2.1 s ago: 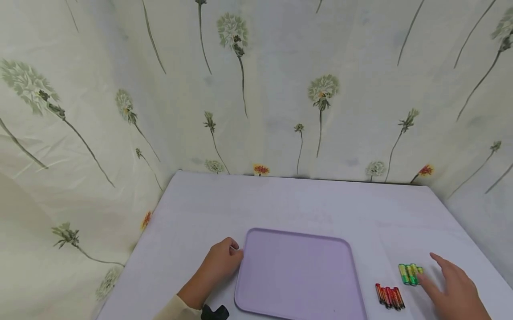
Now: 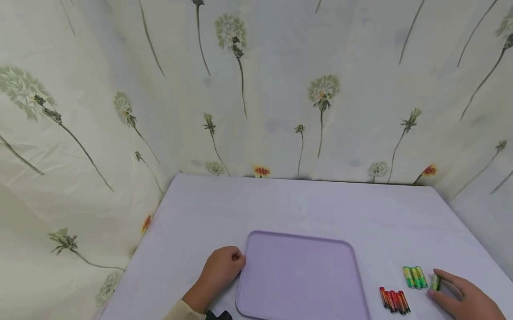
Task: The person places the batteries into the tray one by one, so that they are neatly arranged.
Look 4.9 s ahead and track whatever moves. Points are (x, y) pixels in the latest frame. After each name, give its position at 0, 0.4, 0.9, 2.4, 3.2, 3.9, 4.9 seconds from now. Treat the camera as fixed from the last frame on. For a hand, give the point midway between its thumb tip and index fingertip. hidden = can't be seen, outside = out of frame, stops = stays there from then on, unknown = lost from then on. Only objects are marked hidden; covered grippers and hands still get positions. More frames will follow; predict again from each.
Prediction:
green and yellow battery: (436, 283) (424, 268) (399, 254) (320, 235) (282, 243) (257, 255) (250, 252)
right hand: (431, 280) (421, 264) (399, 247) (324, 232) (286, 241) (265, 252) (256, 244)

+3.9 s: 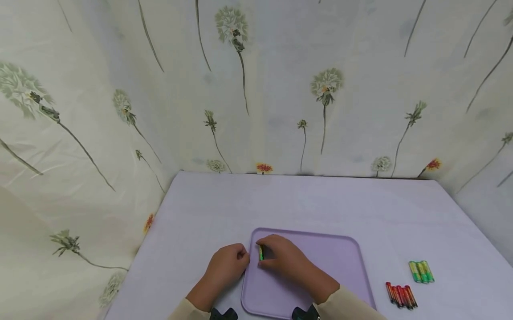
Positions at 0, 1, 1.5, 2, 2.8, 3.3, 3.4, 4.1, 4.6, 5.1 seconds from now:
right hand: (269, 250) (259, 241) (261, 244) (278, 237) (338, 230) (382, 236) (392, 237) (428, 258) (429, 267) (428, 269)

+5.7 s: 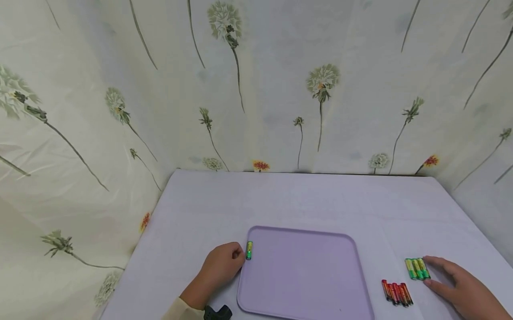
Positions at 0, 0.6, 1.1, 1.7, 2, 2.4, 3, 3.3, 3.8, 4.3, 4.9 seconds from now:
green and yellow battery: (424, 268) (424, 269) (427, 269) (422, 258) (407, 250) (387, 244) (363, 243) (349, 244) (334, 241) (320, 242) (308, 239)
right hand: (424, 264) (421, 263) (426, 266) (422, 254) (409, 245) (390, 241) (365, 241) (352, 241) (339, 238) (325, 239) (314, 236)

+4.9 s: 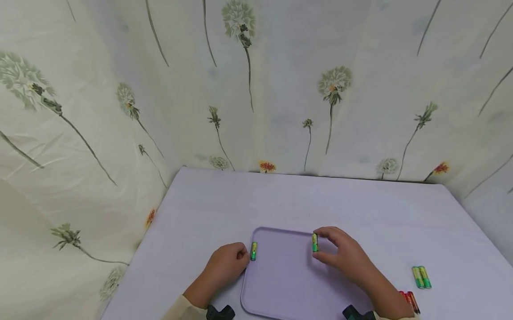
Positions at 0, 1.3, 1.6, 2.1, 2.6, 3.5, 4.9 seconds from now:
green and yellow battery: (315, 243) (286, 250) (278, 249) (269, 249) (265, 249) (258, 249) (257, 251)
right hand: (321, 239) (293, 248) (286, 247) (279, 247) (275, 246) (268, 247) (266, 251)

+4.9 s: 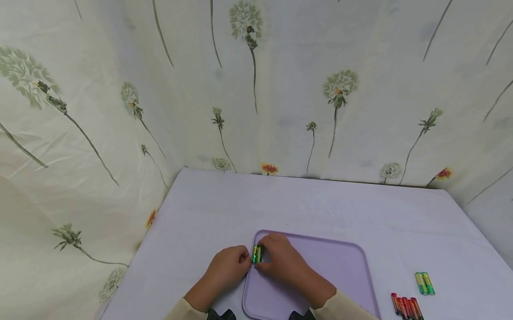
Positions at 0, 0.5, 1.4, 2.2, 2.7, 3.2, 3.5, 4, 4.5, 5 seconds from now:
green and yellow battery: (428, 283) (428, 283) (428, 283) (428, 283) (428, 283) (430, 283) (430, 283) (428, 283) (436, 265) (382, 244)
right hand: (268, 254) (276, 242) (397, 240) (429, 273) (427, 281) (426, 278) (426, 279) (427, 278) (436, 262) (383, 241)

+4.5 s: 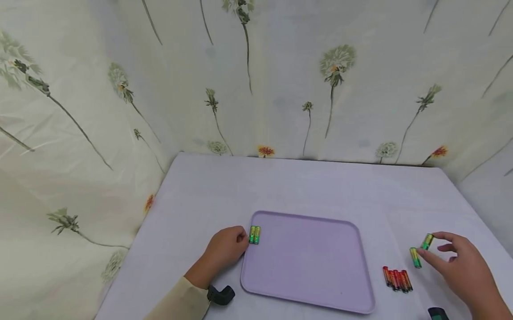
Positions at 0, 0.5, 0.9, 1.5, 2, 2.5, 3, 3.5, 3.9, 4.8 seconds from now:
green and yellow battery: (427, 242) (374, 222) (338, 220) (311, 218) (296, 223) (284, 229) (277, 234) (271, 234) (266, 235) (260, 234)
right hand: (428, 240) (377, 221) (343, 218) (318, 217) (303, 222) (292, 227) (286, 233) (280, 235) (275, 234) (269, 233)

